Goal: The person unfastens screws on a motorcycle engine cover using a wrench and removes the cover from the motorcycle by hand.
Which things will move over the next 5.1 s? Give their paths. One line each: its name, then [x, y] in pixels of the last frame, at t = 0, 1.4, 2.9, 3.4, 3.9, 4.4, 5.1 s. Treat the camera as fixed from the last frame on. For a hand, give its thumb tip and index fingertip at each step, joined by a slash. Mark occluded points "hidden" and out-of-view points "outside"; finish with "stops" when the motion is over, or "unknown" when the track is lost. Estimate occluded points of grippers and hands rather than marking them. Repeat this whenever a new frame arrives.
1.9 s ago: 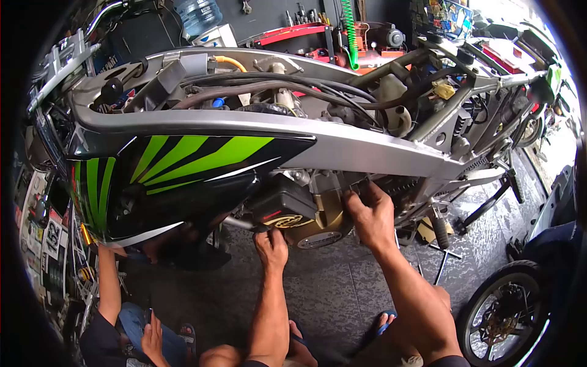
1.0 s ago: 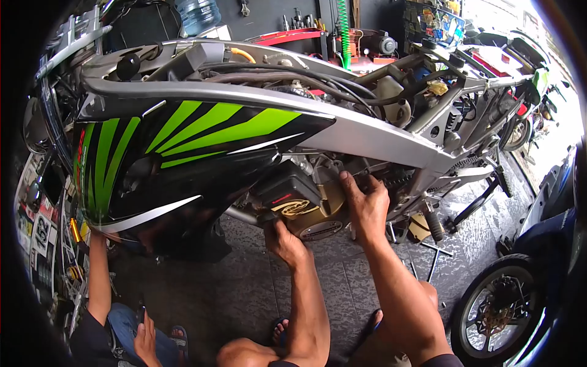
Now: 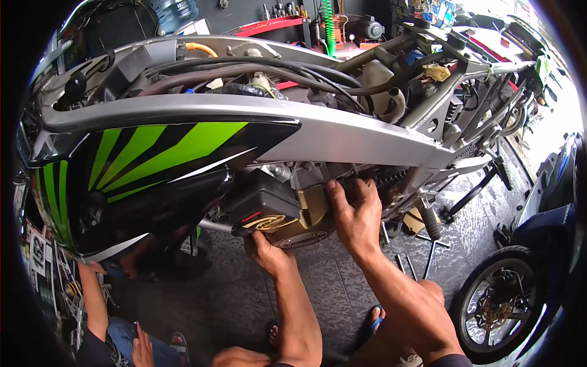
bronze engine side cover: [306, 220] [303, 219] [304, 223] [304, 224] [317, 247] [353, 267] [373, 266]
left hand: [252, 225]/[259, 217] [252, 231]/[259, 216] [260, 223]/[279, 215] [260, 214]/[283, 199] [273, 257]/[292, 234] [336, 300]/[312, 279] [304, 307]/[313, 299]
right hand: [334, 183]/[345, 183] [334, 189]/[348, 191] [317, 228]/[354, 189] [307, 226]/[355, 189] [327, 250]/[377, 204] [372, 279]/[388, 228] [427, 249]/[398, 233]

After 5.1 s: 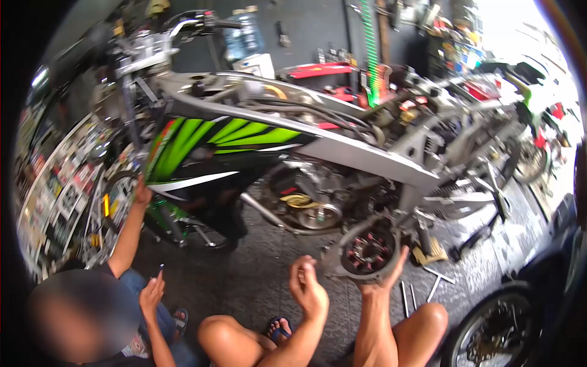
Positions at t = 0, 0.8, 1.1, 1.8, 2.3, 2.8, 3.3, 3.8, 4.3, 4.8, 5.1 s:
bronze engine side cover: [364, 251] [376, 265] [383, 268] [392, 278] [391, 275] [400, 272] [400, 271] [404, 270] [402, 268] [403, 266] [411, 260]
left hand: [306, 264]/[314, 262] [373, 201]/[369, 198] [382, 195]/[379, 181] [393, 193]/[385, 192] [389, 230]/[388, 249] [397, 242]/[402, 251] [400, 243]/[403, 252] [402, 242]/[400, 245] [397, 245]/[395, 246] [368, 251]/[381, 263] [372, 261]/[386, 257]
right hand: [408, 246]/[386, 229] [418, 254]/[397, 238] [424, 255]/[402, 240] [433, 263]/[415, 248] [422, 262]/[408, 250] [432, 266]/[415, 254] [435, 271]/[415, 258] [446, 263]/[422, 255] [424, 260]/[433, 256] [425, 258]/[433, 253] [439, 255]/[434, 248]

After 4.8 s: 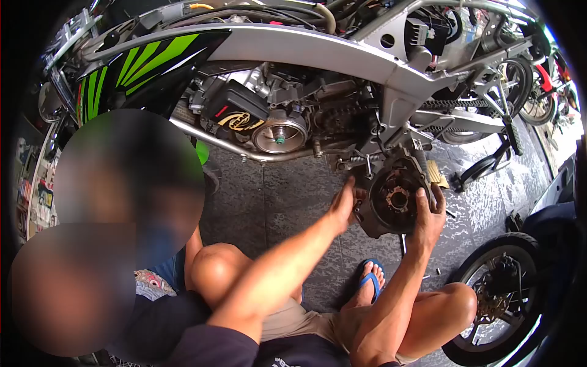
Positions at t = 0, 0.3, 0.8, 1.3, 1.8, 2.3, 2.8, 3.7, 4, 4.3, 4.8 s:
bronze engine side cover: [394, 198] [405, 192] [409, 175] [397, 176] [397, 155] [394, 156] stops
left hand: [351, 177]/[369, 191] [354, 191]/[373, 185] [356, 164]/[363, 157] [349, 168]/[360, 161] [353, 149]/[364, 142] [350, 146]/[356, 144] [350, 145]/[354, 146] [409, 245]/[419, 189] [310, 165]/[315, 168] [315, 179]/[319, 180] [322, 180]/[329, 182]
right hand: [421, 190]/[432, 183] [439, 188]/[434, 178] [421, 183]/[427, 173] [430, 173]/[430, 165] [429, 148]/[432, 144] [432, 147]/[435, 143] [443, 144]/[431, 136] [423, 175]/[393, 155] [378, 257]/[376, 229] [488, 227]/[487, 209] [386, 219]/[386, 204]

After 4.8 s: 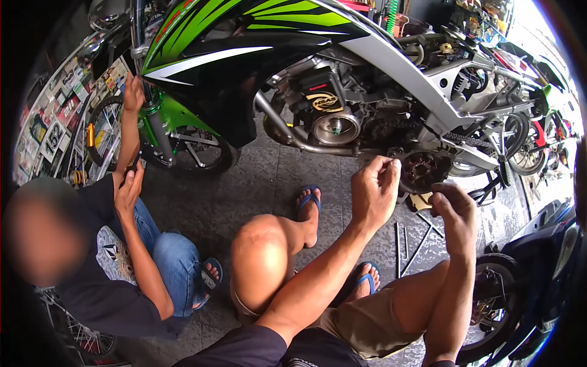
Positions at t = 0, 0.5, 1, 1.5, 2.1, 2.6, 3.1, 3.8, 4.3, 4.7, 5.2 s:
bunch of metal T-handle wrenches: [410, 248] [410, 248] [410, 248] [410, 248] [410, 248] [407, 246] [408, 251] [406, 256] [408, 256] [400, 255] [335, 214]
left hand: [396, 161]/[397, 165] [387, 163]/[386, 168] [330, 142]/[343, 149] [333, 127]/[345, 134] [358, 124]/[313, 124] [332, 141]/[309, 137] [328, 162]/[318, 157] [331, 179]/[331, 179] [334, 197]/[334, 197] [332, 211]/[332, 214] [339, 180]/[341, 182]
right hand: [437, 196]/[434, 187] [406, 175]/[402, 167] [350, 226]/[353, 214] [360, 235]/[360, 232] [463, 214]/[458, 215] [412, 248]/[413, 247] [412, 260]/[416, 262] [398, 274]/[406, 277] [406, 283]/[411, 280] [405, 278]/[410, 277] [348, 228]/[349, 226]

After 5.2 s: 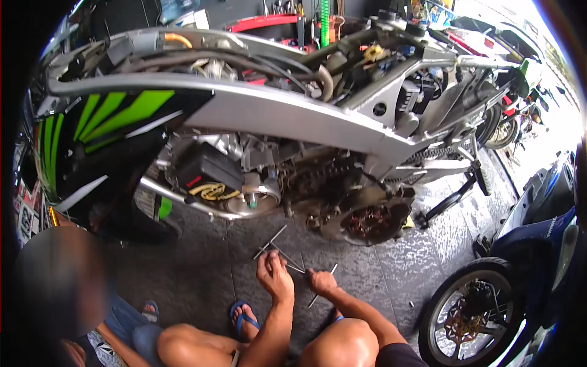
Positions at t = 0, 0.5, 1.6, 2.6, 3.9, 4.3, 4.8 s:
bunch of metal T-handle wrenches: [293, 264] [280, 256] stops
left hand: [274, 252]/[278, 251] [291, 231]/[300, 232] outside [305, 175]/[313, 170] [337, 143]/[332, 145] [340, 146]/[329, 137] [356, 148]/[353, 150]
right hand: [311, 277]/[312, 273] [363, 305]/[365, 302] outside/[374, 351] [436, 179]/[429, 173] [378, 188]/[382, 178] stops

